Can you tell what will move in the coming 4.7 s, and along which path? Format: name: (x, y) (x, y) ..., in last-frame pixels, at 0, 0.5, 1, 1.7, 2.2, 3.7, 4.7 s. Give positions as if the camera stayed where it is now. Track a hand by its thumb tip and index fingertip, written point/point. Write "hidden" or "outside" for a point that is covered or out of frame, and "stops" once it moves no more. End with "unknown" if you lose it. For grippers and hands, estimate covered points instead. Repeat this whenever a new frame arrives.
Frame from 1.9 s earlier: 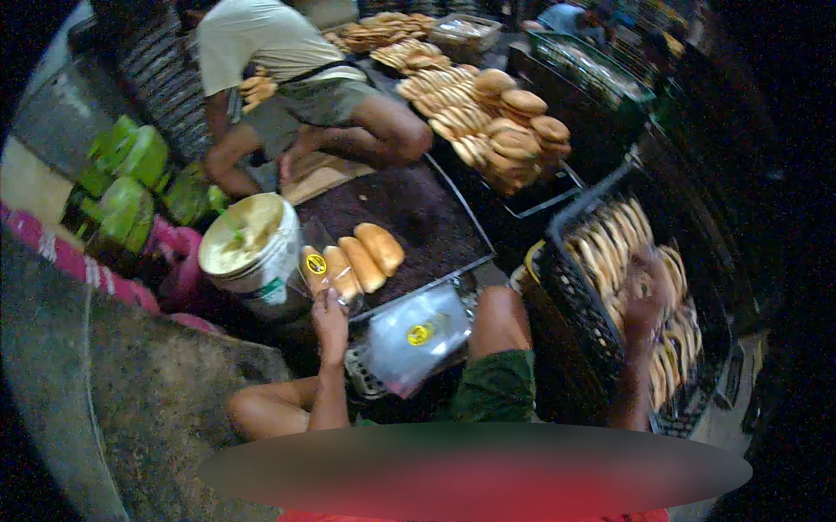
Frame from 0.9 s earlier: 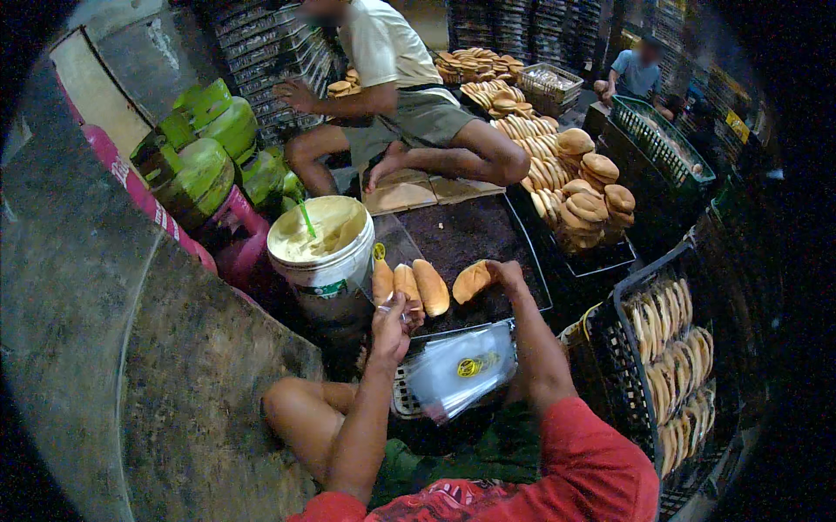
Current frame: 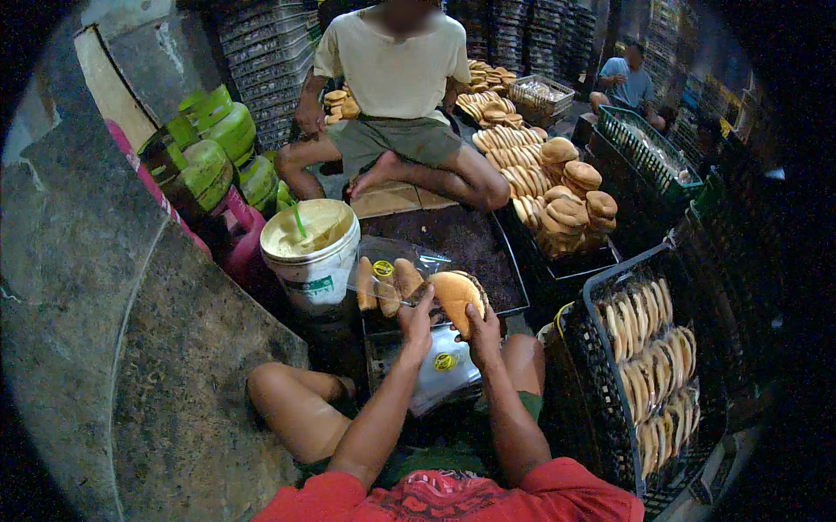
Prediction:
folded filled bun: (458, 298) (444, 305) (454, 303) (421, 295) (721, 336) hidden hidden
folded filled bun: (409, 279) (409, 279) (409, 279) (409, 279) (409, 279) (409, 279) (420, 292)
clear plastic bag with yellow logo: (388, 271) (385, 281) (406, 269) (423, 287) (719, 336) hidden hidden
clear plastic bag with yellow logo: hidden hidden hidden hidden (426, 365) (342, 270) (335, 289)
left hand: (428, 288)/(424, 286) (400, 290)/(403, 295) (440, 300)/(434, 298) (443, 305)/(447, 302) (393, 361)/(384, 343) (344, 299)/(349, 298) (354, 295)/(359, 299)
right hand: (470, 306)/(469, 299) (461, 311)/(463, 301) (467, 312)/(468, 303) (466, 320)/(474, 313) (706, 364)/(720, 349) (448, 258)/(461, 249) (429, 278)/(442, 282)

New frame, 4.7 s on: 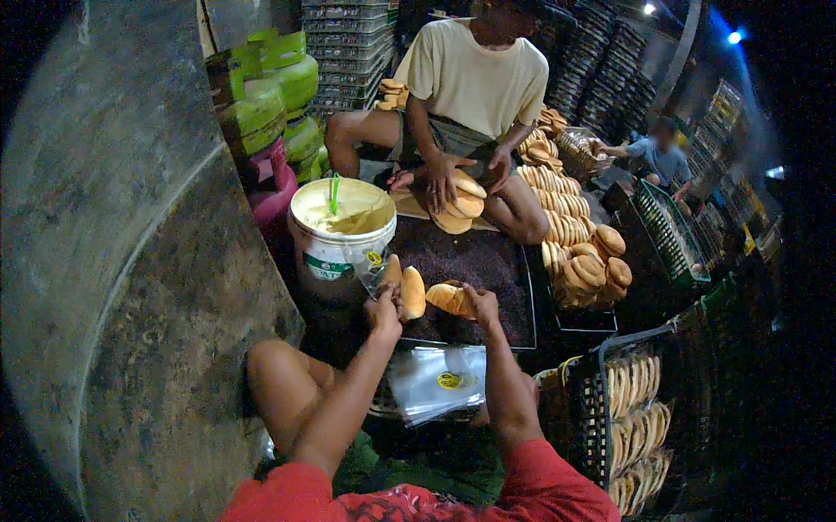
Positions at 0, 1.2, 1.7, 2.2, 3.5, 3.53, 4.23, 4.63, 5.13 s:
folded filled bun: (451, 300) (472, 321) (455, 307) (506, 324) hidden hidden hidden hidden hidden
folded filled bun: (411, 292) (411, 292) (411, 292) (411, 292) (411, 292) (411, 292) (420, 277) (441, 276) (447, 290)
clear plastic bag with yellow logo: (374, 268) (416, 273) (399, 280) (497, 314) hidden hidden hidden hidden hidden
clear plastic bag with yellow logo: hidden hidden hidden hidden (339, 245) (343, 244) (341, 253) (358, 263) (434, 258)
left hand: (391, 281)/(395, 287) (438, 295)/(444, 297) (416, 286)/(428, 284) (486, 338)/(484, 338) (347, 280)/(356, 280) (348, 281)/(358, 282) (356, 285)/(363, 285) (377, 268)/(387, 268) (447, 290)/(444, 298)
right hand: (460, 290)/(467, 297) (484, 322)/(488, 313) (470, 323)/(470, 317) (515, 324)/(510, 323) (471, 325)/(482, 313) (434, 312)/(449, 296) (419, 301)/(430, 278) (461, 284)/(456, 280) (472, 300)/(461, 297)

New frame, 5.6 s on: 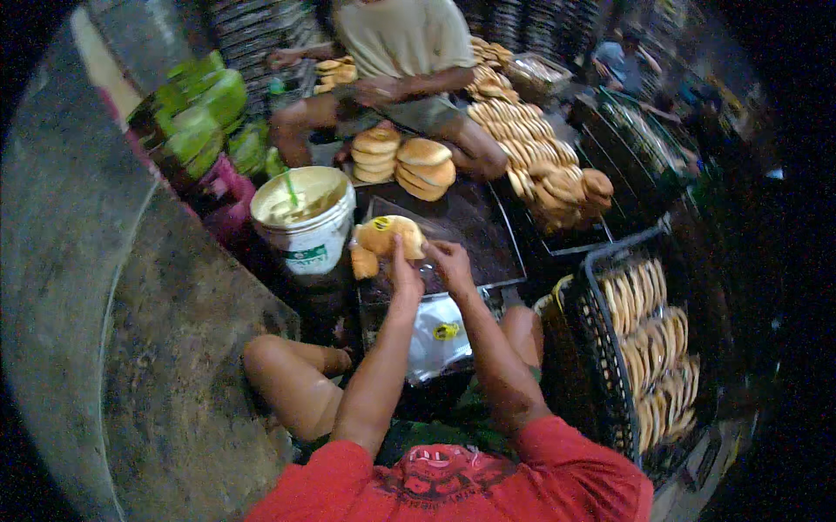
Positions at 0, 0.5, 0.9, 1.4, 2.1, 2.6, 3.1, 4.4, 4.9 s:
folded filled bun: (391, 238) (630, 296) (654, 450) stops
folded filled bun: (363, 260) (363, 260) (363, 260) (363, 260) (385, 261) (401, 251) (402, 260) (718, 381) (688, 402)
clear plastic bag with yellow logo: (389, 232) (629, 299) (657, 446) stops
clear plastic bag with yellow logo: hidden (435, 332) (423, 314) (414, 273) (296, 231) (311, 260) (368, 239) (720, 378) (687, 402)
left hand: (395, 237)/(400, 236) (405, 327)/(399, 313) (393, 312)/(386, 309) (408, 298)/(406, 297) (318, 248)/(331, 251) (334, 265)/(347, 262) (396, 261)/(401, 266) (407, 340)/(403, 317) (399, 327)/(393, 316)
right hand: (430, 245)/(435, 244) (622, 318)/(628, 308) (655, 451)/(663, 456) (663, 399)/(680, 400) (392, 243)/(401, 238) (415, 248)/(416, 247) (423, 261)/(419, 257) (714, 379)/(722, 387) (694, 391)/(708, 396)

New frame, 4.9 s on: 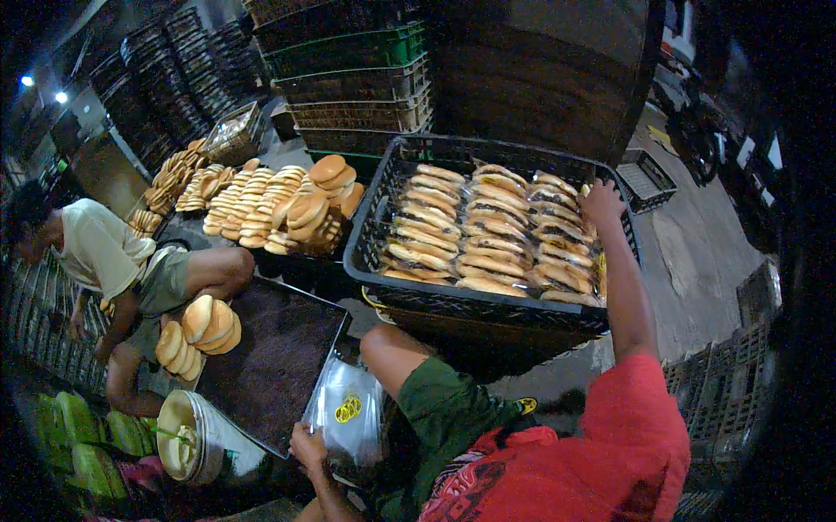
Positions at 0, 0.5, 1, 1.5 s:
clear plastic bag with yellow logo: (345, 411) (297, 402) (281, 395) (272, 403)
left hand: (320, 431)/(309, 429) (292, 426)/(283, 426) (296, 416)/(301, 417) (293, 423)/(299, 419)
right hand: (582, 197)/(599, 183) (500, 303)/(510, 286) (504, 308)/(532, 293) (506, 301)/(534, 283)

